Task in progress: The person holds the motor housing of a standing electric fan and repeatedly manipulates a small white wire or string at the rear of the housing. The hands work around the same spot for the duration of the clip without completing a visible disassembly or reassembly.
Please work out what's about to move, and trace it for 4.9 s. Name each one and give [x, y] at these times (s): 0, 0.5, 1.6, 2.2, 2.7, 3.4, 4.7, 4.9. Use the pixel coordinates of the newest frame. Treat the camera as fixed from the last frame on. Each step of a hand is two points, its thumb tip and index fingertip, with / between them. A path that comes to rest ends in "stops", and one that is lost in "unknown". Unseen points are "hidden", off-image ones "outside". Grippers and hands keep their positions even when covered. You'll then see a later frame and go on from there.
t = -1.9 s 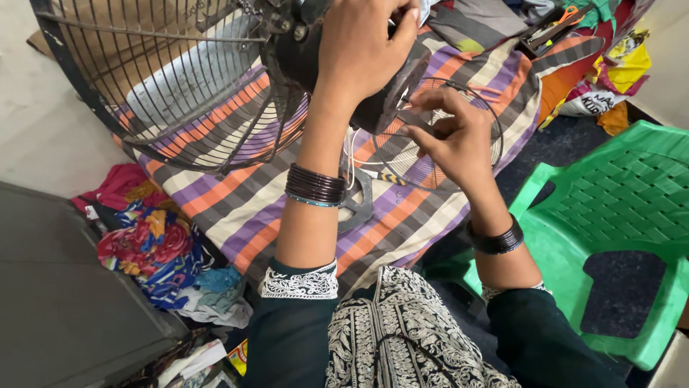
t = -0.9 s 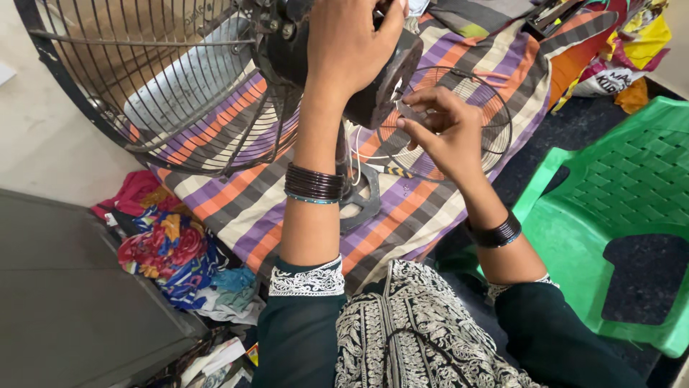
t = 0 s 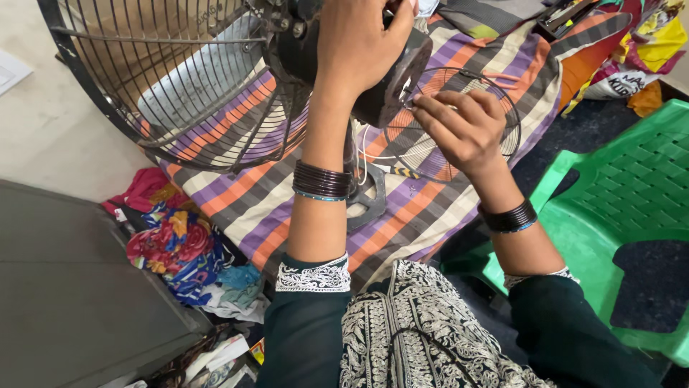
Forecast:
thin flat metal tool: [412, 105] [411, 101] [414, 110] [412, 110] [415, 110] [413, 109] [417, 119] [411, 115]
left hand: outside/[401, 7] outside/[398, 7] [412, 1]/[400, 7] [413, 3]/[397, 18] stops
right hand: [423, 111]/[417, 107] [425, 108]/[417, 107] [414, 112]/[422, 108] [418, 115]/[422, 107] [415, 114]/[423, 111] [422, 119]/[419, 109] [412, 117]/[418, 111] [408, 116]/[415, 112]

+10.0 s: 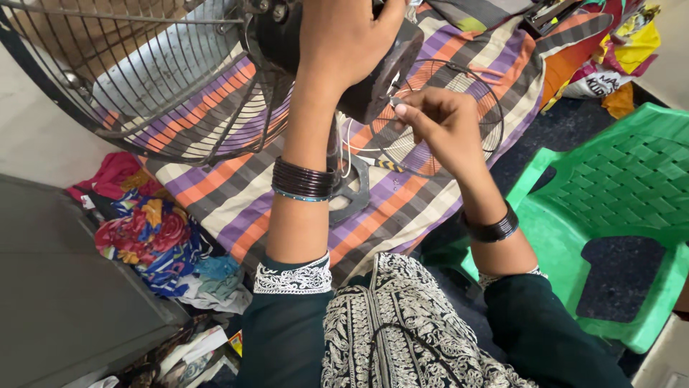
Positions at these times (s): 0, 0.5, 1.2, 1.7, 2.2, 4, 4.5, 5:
thin flat metal tool: [397, 105] [413, 109] [407, 111] [392, 108] [405, 145] [396, 100] [399, 142] [396, 100]
right hand: [401, 108]/[399, 107] [402, 109]/[415, 98] [398, 107]/[401, 102] [392, 109]/[393, 114] [409, 105]/[400, 112] [392, 104]/[401, 101] [397, 104]/[394, 111] [397, 105]/[401, 100]

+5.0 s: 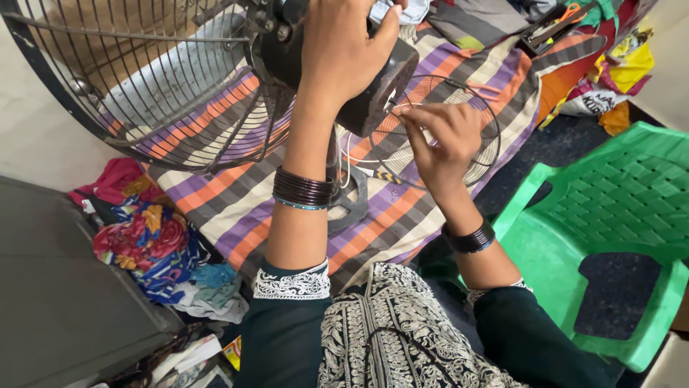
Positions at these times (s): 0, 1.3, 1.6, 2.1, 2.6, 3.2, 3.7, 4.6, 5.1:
thin flat metal tool: [403, 114] [424, 99] [417, 108] [390, 154] [386, 153] [395, 114] [394, 112] [400, 122] [430, 114]
left hand: [395, 10]/[391, 4] [389, 5]/[387, 10] [394, 8]/[390, 10] [396, 10]/[392, 6] [396, 16]/[397, 15] [386, 10]/[384, 11] [382, 13]/[381, 15] [388, 15]/[391, 13] [388, 15]/[391, 15]
right hand: [403, 119]/[408, 114] [393, 116]/[387, 111] [390, 114]/[390, 112] [391, 121]/[394, 116] [401, 120]/[396, 130] [390, 119]/[393, 114] [386, 117]/[386, 115] [392, 122]/[399, 120] [402, 122]/[393, 116]

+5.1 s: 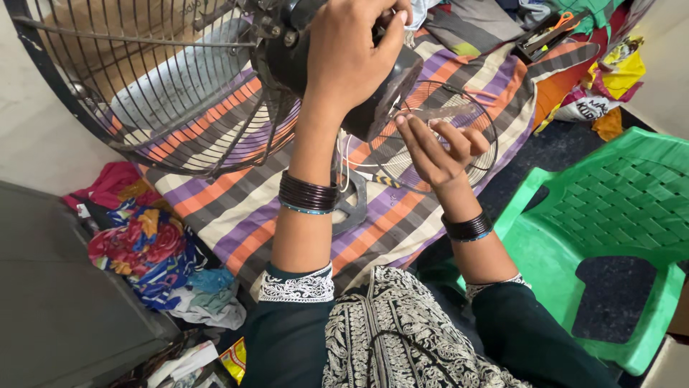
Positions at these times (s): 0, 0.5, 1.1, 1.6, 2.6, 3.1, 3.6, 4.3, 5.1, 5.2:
thin flat metal tool: [437, 113] [437, 110] [434, 110] [388, 160] [409, 123] [391, 158] [408, 161] [431, 185] hidden hidden
left hand: [400, 14]/[402, 14] [401, 13]/[400, 16] [400, 16]/[400, 17] [395, 16]/[394, 17] [401, 16]/[398, 20] [401, 12]/[378, 32] [379, 89]/[356, 49] [414, 165]/[416, 161] [426, 175]/[422, 173] [426, 174]/[422, 173]
right hand: [408, 121]/[400, 115] [409, 119]/[397, 120] [405, 119]/[394, 117] [396, 121]/[392, 118] [400, 127]/[398, 120] [399, 119]/[396, 121] [420, 130]/[417, 134] [434, 157]/[430, 158] [409, 175]/[413, 174] [407, 179]/[414, 178]

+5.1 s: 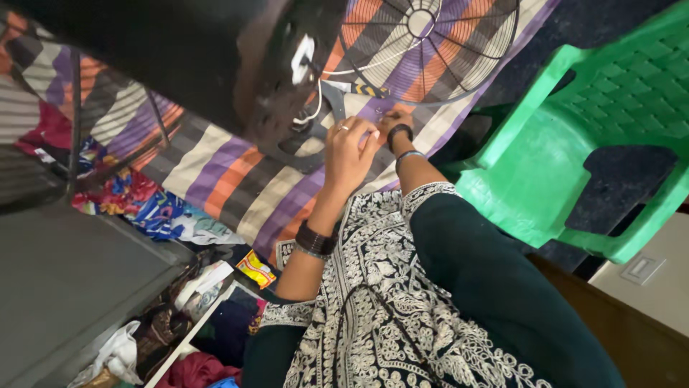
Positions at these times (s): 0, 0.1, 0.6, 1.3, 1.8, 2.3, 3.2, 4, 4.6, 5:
thin flat metal tool: hidden hidden hidden [376, 139] [363, 147] hidden hidden [333, 89] [304, 56] [326, 35]
left hand: [375, 135]/[372, 132] [376, 134]/[372, 131] [371, 135]/[368, 132] [351, 126]/[354, 111] [346, 128]/[348, 119] [324, 132]/[330, 121] [317, 118]/[314, 113] [278, 43]/[269, 44] [287, 73]/[287, 62] [289, 68]/[265, 56]
right hand: [375, 111]/[381, 108] [374, 114]/[383, 111] [374, 115]/[385, 112] [366, 110]/[363, 111] [359, 121]/[349, 116] [345, 124]/[344, 115] [341, 111]/[336, 99] [344, 99]/[342, 89] [307, 62]/[308, 50] [325, 37]/[324, 28]

